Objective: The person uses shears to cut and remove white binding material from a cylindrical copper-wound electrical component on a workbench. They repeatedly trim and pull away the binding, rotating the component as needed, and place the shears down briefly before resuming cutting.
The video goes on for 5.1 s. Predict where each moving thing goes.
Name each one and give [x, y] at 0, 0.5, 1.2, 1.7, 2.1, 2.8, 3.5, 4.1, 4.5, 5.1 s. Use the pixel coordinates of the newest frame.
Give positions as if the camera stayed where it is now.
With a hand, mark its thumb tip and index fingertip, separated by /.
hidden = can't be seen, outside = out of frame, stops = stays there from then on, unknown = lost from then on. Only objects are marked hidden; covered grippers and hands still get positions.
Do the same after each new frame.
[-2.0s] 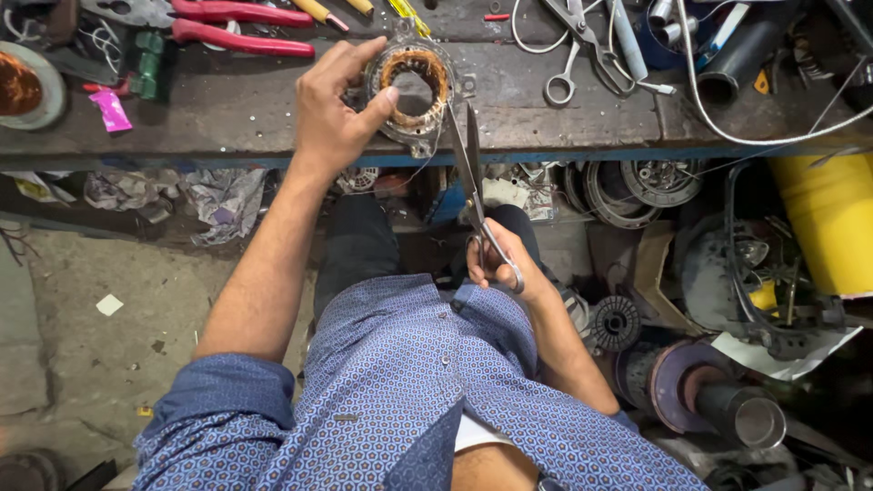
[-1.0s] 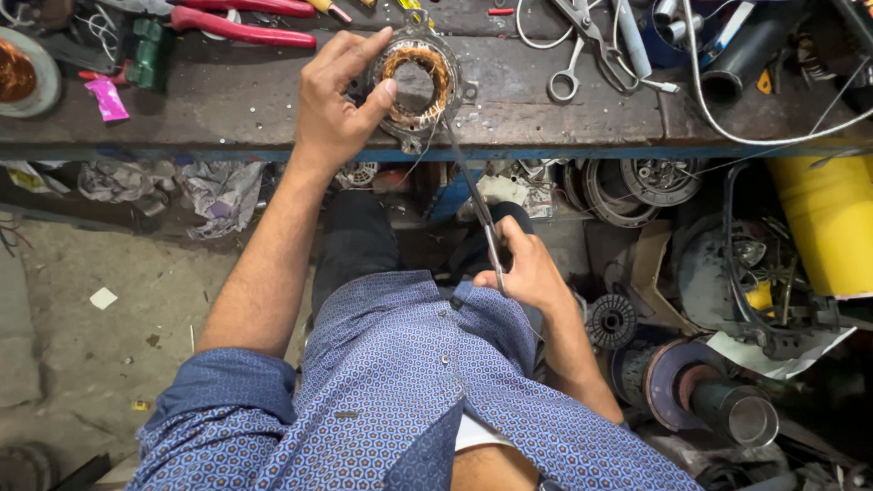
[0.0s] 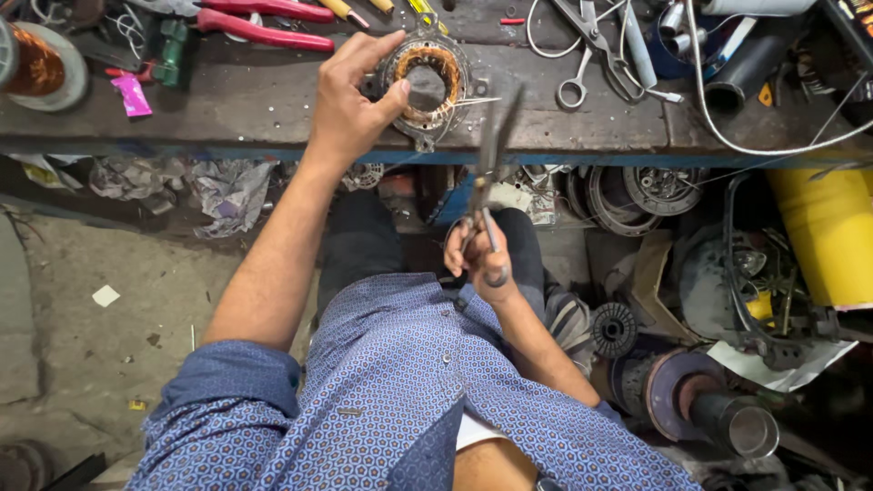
large metal shears: [483, 184] [695, 212] [768, 366] [504, 226] [467, 223] [463, 224] [555, 190] [821, 401] [638, 254] [455, 218]
copper-wound motor stator: [424, 85] [418, 76] [406, 73] [413, 83] [412, 90] [411, 92] [417, 88] [412, 77] stops
white binding string: [472, 101] [591, 135] [477, 265] [455, 202] [455, 202] [455, 202] [497, 136] [479, 251] [486, 286] [486, 286]
left hand: [404, 84]/[400, 33] [395, 78]/[388, 24] [385, 70]/[375, 18] [397, 73]/[386, 40] [390, 84]/[387, 39] [390, 92]/[388, 44] [395, 83]/[386, 43] [392, 78]/[375, 46] [401, 82]/[380, 43] [399, 82]/[376, 40]
right hand: [502, 257]/[464, 232] [676, 304]/[651, 253] [809, 410]/[752, 356] [527, 284]/[493, 277] [510, 297]/[464, 272] [518, 290]/[470, 278] [589, 256]/[513, 235] outside/[836, 393] [651, 321]/[578, 306] [506, 280]/[459, 274]

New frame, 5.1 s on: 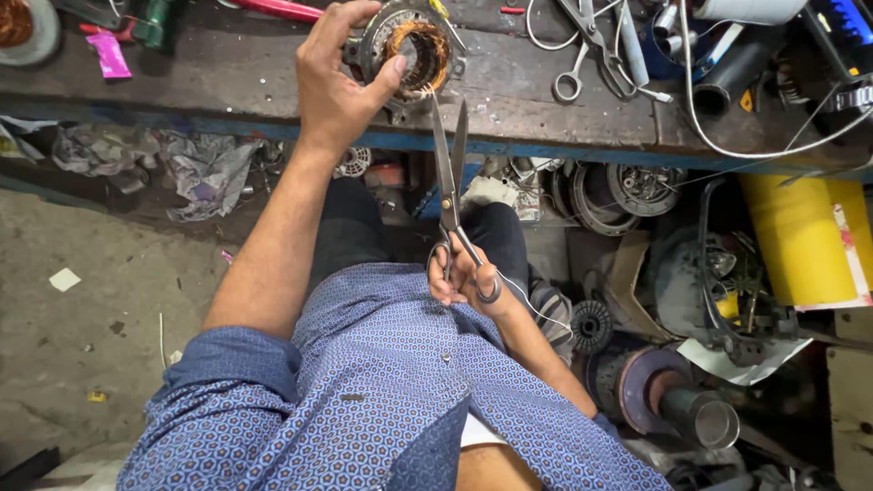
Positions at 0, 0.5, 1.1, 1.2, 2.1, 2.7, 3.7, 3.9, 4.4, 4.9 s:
large metal shears: [449, 205] [446, 203] [432, 193] [435, 181] [470, 163] [476, 173] [493, 143] [506, 129] [568, 99] [571, 153]
copper-wound motor stator: [412, 56] [413, 56] [412, 54] [418, 60] [424, 60] [426, 55] [431, 72] stops
white binding string: [505, 278] [505, 278] [505, 278] [505, 278] [448, 97] [465, 91] [482, 85] [479, 83] [502, 77] [503, 98]
left hand: [400, 57]/[378, 10] [399, 57]/[380, 13] [393, 56]/[383, 7] [398, 62]/[390, 12] [412, 70]/[388, 20] [412, 58]/[407, 17] [419, 66]/[410, 12] [422, 70]/[416, 9] [427, 62]/[409, 15] [420, 61]/[394, 28]
right hand: [499, 269]/[449, 262] [495, 269]/[443, 263] [470, 264]/[427, 256] [452, 254]/[424, 239] [523, 235]/[443, 232] [512, 263]/[449, 235] [538, 229]/[457, 211] [554, 225]/[477, 197] [634, 185]/[532, 192] [637, 220]/[552, 229]

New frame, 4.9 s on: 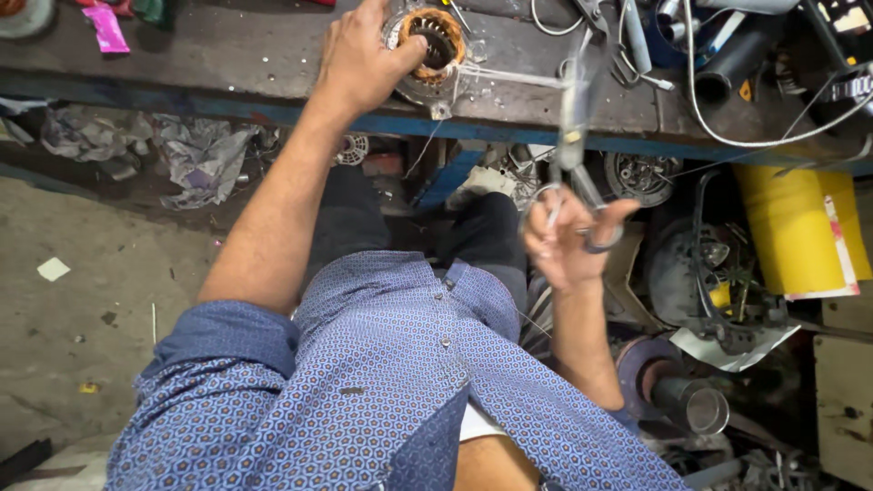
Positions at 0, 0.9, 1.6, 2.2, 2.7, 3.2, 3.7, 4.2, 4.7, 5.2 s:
large metal shears: [572, 136] [771, 271] [542, 222] [541, 223] [509, 227] [491, 226] [497, 226] [501, 227] [517, 225] [487, 226]
white binding string: [507, 76] [433, 93] [440, 86] [439, 70] [435, 85] [432, 85] [437, 73] [313, 42] [337, 141] [476, 43]
left hand: [421, 40]/[394, 6] [427, 76]/[400, 10] [432, 35]/[414, 35] outside [431, 72]/[424, 52] [412, 50]/[405, 32] [411, 29]/[403, 34] [186, 6]/[197, 19] [246, 180]/[230, 173] [423, 96]/[421, 55]
right hand: [635, 204]/[551, 214] [766, 338]/[727, 290] [549, 286]/[508, 266] [542, 280]/[507, 267] [507, 294]/[484, 271] [491, 294]/[472, 273] [492, 287]/[476, 273] [498, 286]/[479, 273] [503, 276]/[488, 268] [471, 289]/[468, 276]

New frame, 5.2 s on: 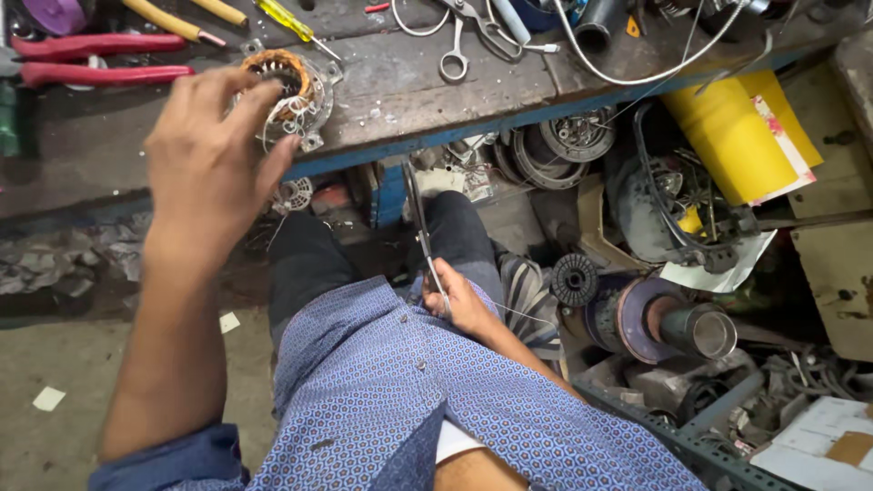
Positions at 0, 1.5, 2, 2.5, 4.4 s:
large metal shears: [424, 235] [370, 42] stops
copper-wound motor stator: [282, 90] [292, 62] [304, 42] [299, 43] [313, 42]
left hand: [289, 142]/[267, 106] [332, 104]/[269, 44] [327, 99]/[267, 43] [329, 100]/[267, 44] [321, 99]/[290, 72]
right hand: [427, 300]/[427, 286] outside unknown

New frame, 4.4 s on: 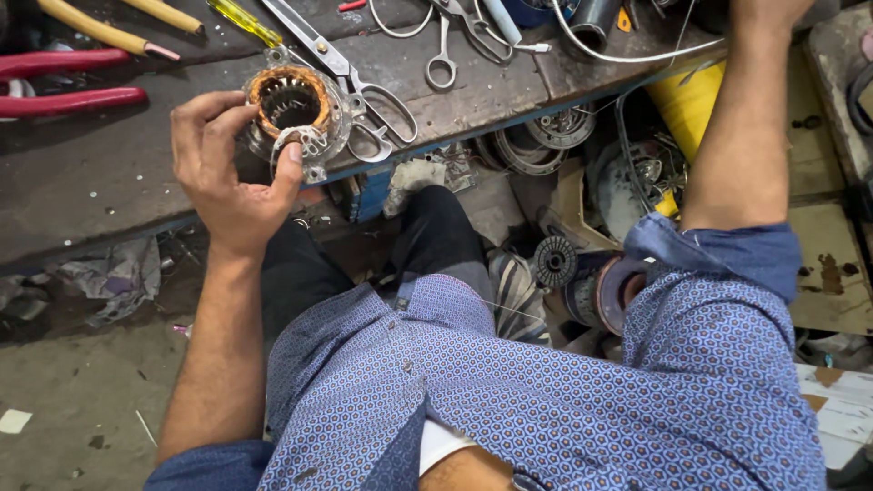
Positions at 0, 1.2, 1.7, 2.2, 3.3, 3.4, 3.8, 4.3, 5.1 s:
copper-wound motor stator: [292, 112] [293, 108] [294, 106] [293, 107] [300, 106] [299, 106] [292, 108] [288, 118] [276, 120]
left hand: [294, 144]/[256, 119] [298, 140]/[258, 117] [295, 142]/[257, 118] [297, 140]/[257, 115] [285, 133]/[252, 110] [286, 135]/[253, 110] [267, 135]/[250, 105] [264, 151]/[241, 125] [258, 133]/[254, 126]

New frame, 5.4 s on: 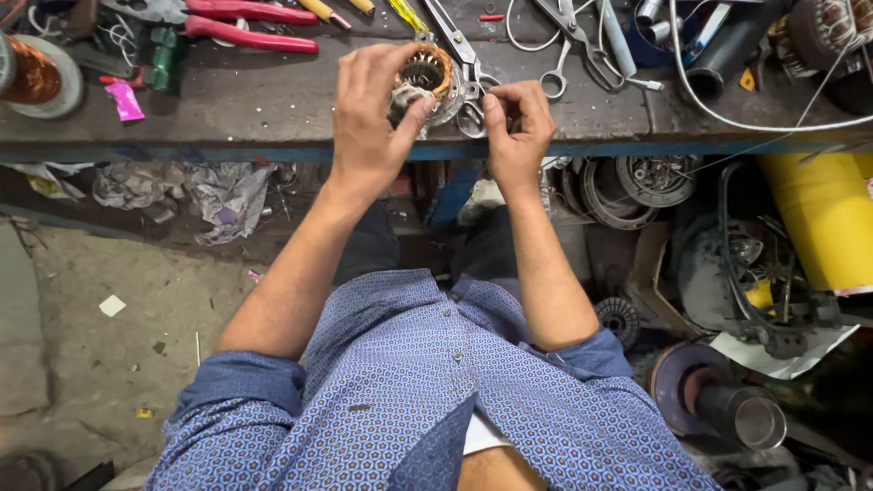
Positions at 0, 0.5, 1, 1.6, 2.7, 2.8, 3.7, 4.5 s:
large metal shears: [462, 49] [469, 52] [483, 63] [532, 100] [450, 206] stops
copper-wound motor stator: [424, 79] [425, 81] [418, 79] [426, 88] [407, 72] stops
white binding string: [412, 100] [414, 100] [393, 107] stops
left hand: [421, 96]/[412, 68] [407, 85]/[401, 81] [401, 26]/[388, 16] [417, 61]/[408, 54] [400, 48]/[372, 46] [404, 46]/[365, 49] [404, 44]/[370, 39] [401, 45]/[364, 47]
right hand: [488, 97]/[493, 96] [483, 108]/[493, 99] [491, 126]/[511, 94] [536, 160]/[549, 142] [491, 269]/[470, 259] [489, 270]/[471, 260] [500, 267]/[467, 263] [500, 259]/[466, 263]

